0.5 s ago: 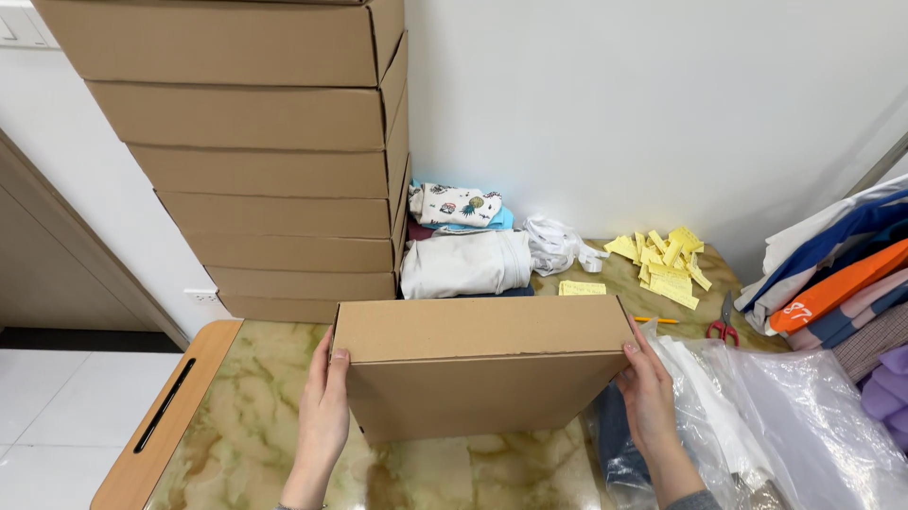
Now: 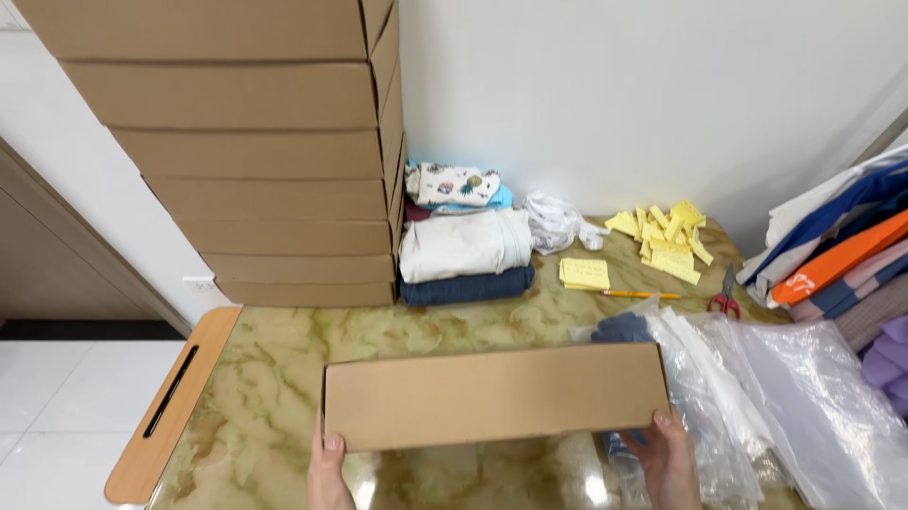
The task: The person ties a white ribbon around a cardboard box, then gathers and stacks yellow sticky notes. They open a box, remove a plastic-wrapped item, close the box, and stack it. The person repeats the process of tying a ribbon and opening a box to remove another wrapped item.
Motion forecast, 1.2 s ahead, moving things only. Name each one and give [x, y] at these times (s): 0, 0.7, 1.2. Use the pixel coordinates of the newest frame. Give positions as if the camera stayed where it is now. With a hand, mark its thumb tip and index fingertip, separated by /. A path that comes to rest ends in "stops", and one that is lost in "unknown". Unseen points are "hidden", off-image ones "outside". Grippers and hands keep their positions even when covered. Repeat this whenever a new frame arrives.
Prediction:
flat brown cardboard box: [494, 398] [489, 387] [582, 128]
left hand: [333, 434]/[324, 404] [365, 482]/[367, 471] [318, 283]/[326, 245]
right hand: [657, 411]/[642, 385] [629, 454]/[618, 441] [796, 284]/[753, 270]

